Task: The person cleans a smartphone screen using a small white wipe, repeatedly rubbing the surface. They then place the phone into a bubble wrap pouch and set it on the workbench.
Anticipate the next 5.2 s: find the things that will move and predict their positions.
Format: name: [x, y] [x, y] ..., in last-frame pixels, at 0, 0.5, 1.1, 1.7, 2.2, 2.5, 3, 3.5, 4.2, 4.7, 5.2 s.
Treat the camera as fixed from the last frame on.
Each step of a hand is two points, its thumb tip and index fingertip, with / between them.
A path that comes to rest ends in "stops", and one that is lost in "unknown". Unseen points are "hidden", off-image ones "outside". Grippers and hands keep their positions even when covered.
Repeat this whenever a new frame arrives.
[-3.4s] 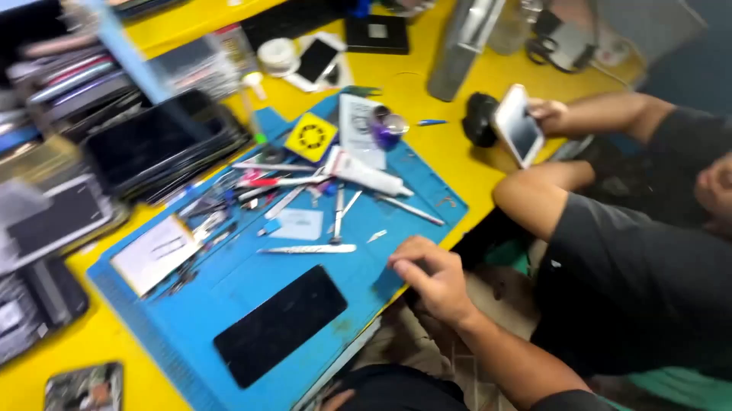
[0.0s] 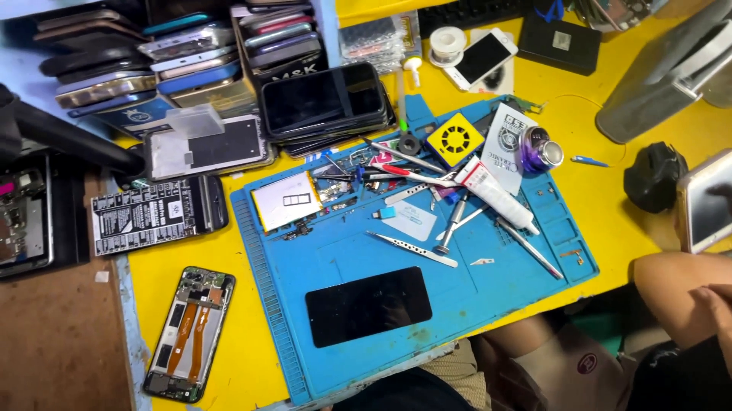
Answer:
small white square scrap: [102, 276] [102, 276] [102, 276] [100, 277] [97, 278] [117, 298] [64, 332] outside stops
small white wipe: hidden hidden hidden hidden hidden hidden hidden hidden hidden [342, 287] [375, 336]
right hand: [688, 288]/[693, 287] [563, 277]/[584, 249] [479, 269]/[474, 268] [489, 257]/[487, 257] [494, 260]/[490, 259] [490, 264]/[487, 265] [404, 321]/[401, 319] [408, 317]/[405, 315] [412, 323]/[406, 319] [388, 328]/[389, 319] [380, 342]/[377, 337]

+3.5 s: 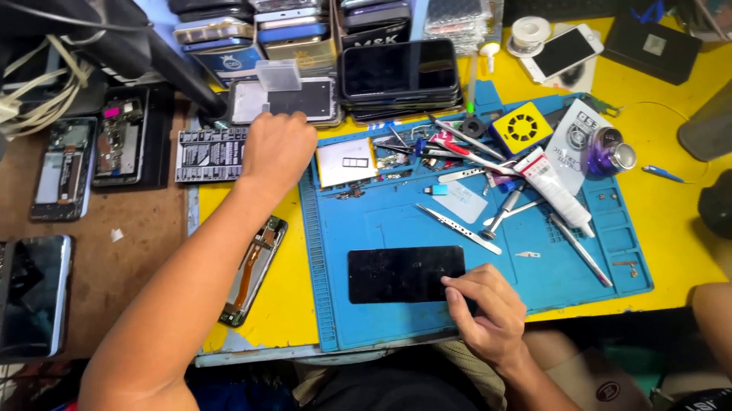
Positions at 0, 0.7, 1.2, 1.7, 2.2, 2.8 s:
small white wipe: hidden hidden [390, 246] [417, 295] [400, 324] [380, 352]
left hand: [289, 140]/[296, 153] [292, 135]/[292, 144] [380, 245]/[385, 243] [407, 298]/[414, 296] [396, 321]/[402, 316] [385, 362]/[372, 347]
right hand: [450, 286]/[447, 284] [453, 292]/[447, 287] [430, 290]/[433, 281] [420, 301]/[419, 295] [409, 326]/[405, 331] [390, 346]/[389, 355]

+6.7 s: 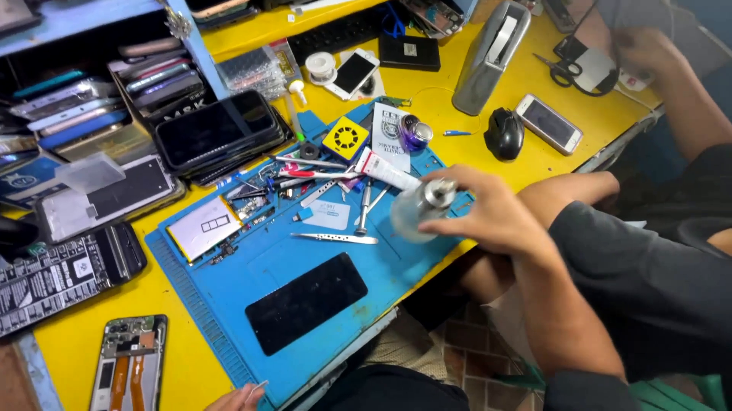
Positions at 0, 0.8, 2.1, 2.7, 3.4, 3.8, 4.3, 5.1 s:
small white wipe: [262, 385] [382, 334] [379, 351] [383, 354] [374, 342] [416, 199] [405, 198] [408, 198]
clear glass pump bottle: [421, 210] [395, 212] stops
left hand: [264, 403]/[256, 381] [385, 336]/[384, 334] [373, 348]/[379, 349] [382, 349]/[368, 350] [372, 347]/[370, 347] [285, 370]/[270, 350] [210, 399]/[209, 389] [264, 364]/[244, 342]
right hand: [423, 226]/[422, 180] [387, 342]/[381, 324] [383, 346]/[381, 343] [382, 354]/[374, 346] [377, 348]/[371, 339] [422, 207]/[420, 201] [416, 207]/[409, 198] [418, 202]/[414, 199]

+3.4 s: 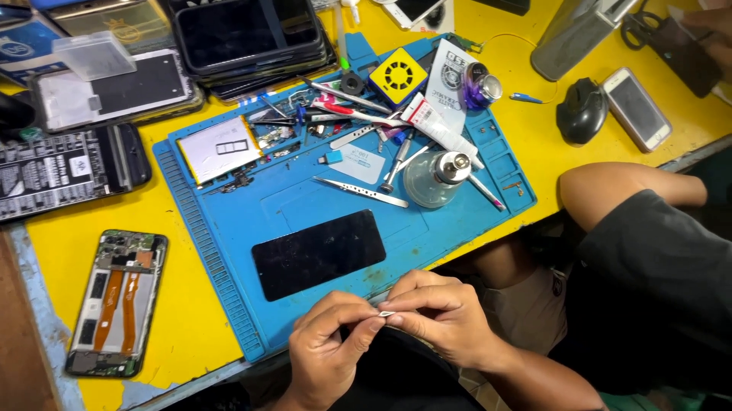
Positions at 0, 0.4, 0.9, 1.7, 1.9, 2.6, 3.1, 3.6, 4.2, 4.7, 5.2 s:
small white wipe: [385, 314] [475, 164] [457, 160] [461, 162] [432, 209] [375, 245] [364, 263] [360, 265] [323, 301] [334, 284] [333, 283]
left hand: [383, 320]/[379, 318] [283, 318]/[270, 294] [201, 326]/[201, 316] [261, 308]/[244, 281] [282, 305]/[256, 249] [299, 314]/[276, 261] [295, 318]/[278, 272] [292, 320]/[277, 273] [290, 316]/[278, 272] [276, 319]/[271, 278] [259, 309]/[264, 277]
right hand: [387, 321]/[383, 310] [479, 176]/[478, 168] [468, 174]/[463, 161] [472, 168]/[469, 164] [441, 206]/[434, 208] [387, 246]/[379, 240] [375, 271]/[365, 258] [373, 283]/[356, 265] [347, 313]/[330, 293] [354, 297]/[334, 282] [342, 308]/[326, 290]

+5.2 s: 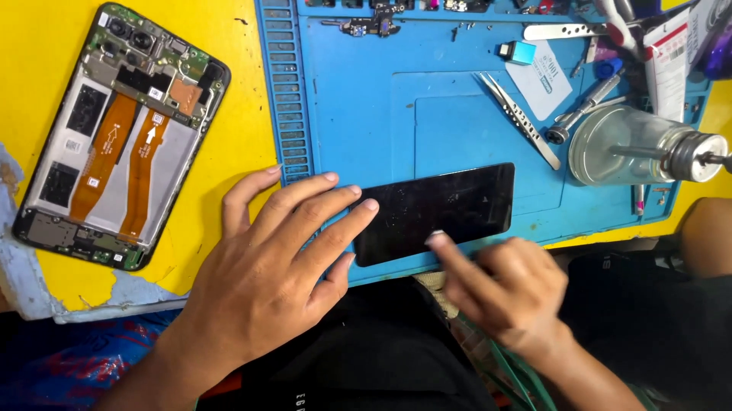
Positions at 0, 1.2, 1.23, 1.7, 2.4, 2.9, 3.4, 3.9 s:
small white wipe: [435, 237] [419, 206] [431, 193] [394, 223] [402, 235] [390, 243] [396, 196] [407, 192]
left hand: [345, 248]/[373, 211] [336, 243]/[371, 211] [336, 243]/[371, 211] [330, 241]/[369, 212] [337, 243]/[371, 213] [335, 241]/[370, 210] [334, 239]/[370, 209] [345, 244]/[369, 207]
right hand: [435, 271]/[426, 246] [431, 237]/[418, 211] [448, 211]/[437, 190] [417, 240]/[404, 218] [418, 253]/[405, 224] [404, 268]/[393, 237] [404, 240]/[394, 207] [410, 238]/[402, 204]

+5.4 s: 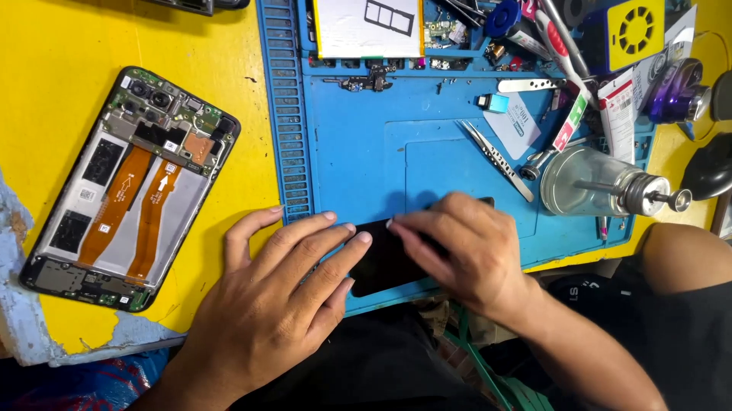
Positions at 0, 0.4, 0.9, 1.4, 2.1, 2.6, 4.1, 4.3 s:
small white wipe: [390, 224] [385, 231] [368, 241] [362, 249] [383, 226] [358, 224] [404, 224] [367, 281]
left hand: [346, 271]/[368, 241] [346, 269]/[367, 239] [339, 268]/[346, 276] [353, 284]/[352, 286] [350, 283]/[349, 285] [346, 282]/[345, 288] [334, 275]/[349, 272] [336, 273]/[352, 267]
right hand: [395, 226]/[401, 216] [389, 238]/[395, 229] [375, 241]/[381, 235] [371, 246]/[374, 237] [386, 238]/[392, 230] [355, 243]/[364, 234] [400, 238]/[408, 232] [376, 276]/[389, 273]

